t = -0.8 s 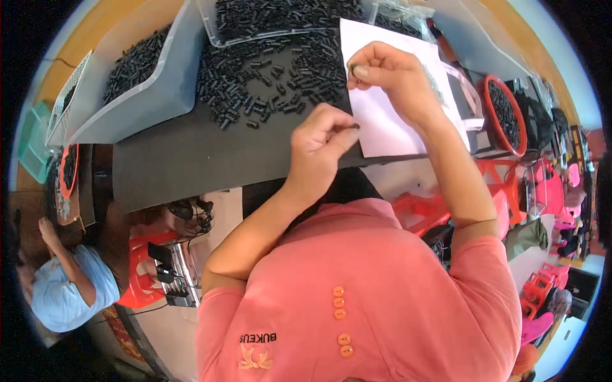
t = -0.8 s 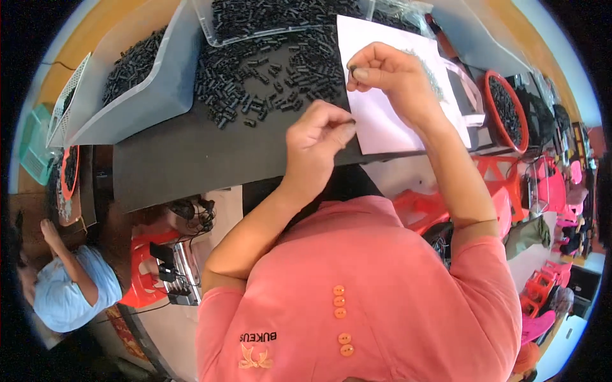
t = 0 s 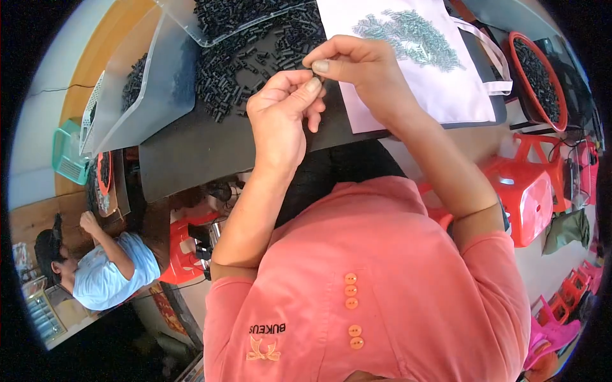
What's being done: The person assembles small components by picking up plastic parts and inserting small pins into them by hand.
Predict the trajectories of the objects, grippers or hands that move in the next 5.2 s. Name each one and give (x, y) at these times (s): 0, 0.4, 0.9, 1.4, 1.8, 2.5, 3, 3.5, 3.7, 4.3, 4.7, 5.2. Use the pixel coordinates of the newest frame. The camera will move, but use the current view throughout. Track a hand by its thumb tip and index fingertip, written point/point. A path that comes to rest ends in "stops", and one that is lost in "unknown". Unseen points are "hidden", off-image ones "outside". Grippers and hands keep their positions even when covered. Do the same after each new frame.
small black plastic part: (315, 71) (315, 77) (313, 80) (296, 81) (297, 88) (316, 93) hidden hidden hidden hidden hidden hidden
left hand: (313, 80)/(317, 76) (311, 85)/(314, 79) (313, 85)/(313, 80) (298, 90)/(301, 88) (295, 93)/(301, 87) (316, 96)/(322, 100) (239, 85)/(241, 81) (134, 62)/(128, 59) (238, 59)/(236, 55) (355, 128)/(360, 114) (332, 81)/(331, 87) (338, 73)/(343, 81)
right hand: (319, 64)/(310, 64) (318, 71)/(313, 66) (319, 75)/(314, 69) (303, 86)/(297, 76) (306, 108)/(296, 85) (322, 108)/(313, 85) (330, 106)/(332, 74) (387, 38)/(379, 30) (384, 46)/(377, 38) (377, 53)/(372, 45) (350, 88)/(347, 80) (351, 79)/(354, 69)

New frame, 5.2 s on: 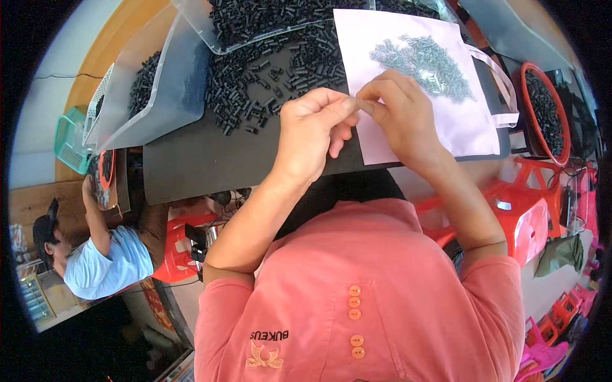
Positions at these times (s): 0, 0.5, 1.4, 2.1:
small metal pin: (357, 101) (368, 94) hidden hidden
left hand: (352, 101)/(356, 108) (358, 89)/(366, 97) (402, 100)/(401, 110) (406, 120)/(398, 128)
right hand: (364, 107)/(367, 97) (375, 102)/(375, 93) (413, 108)/(419, 104) (415, 106)/(421, 102)

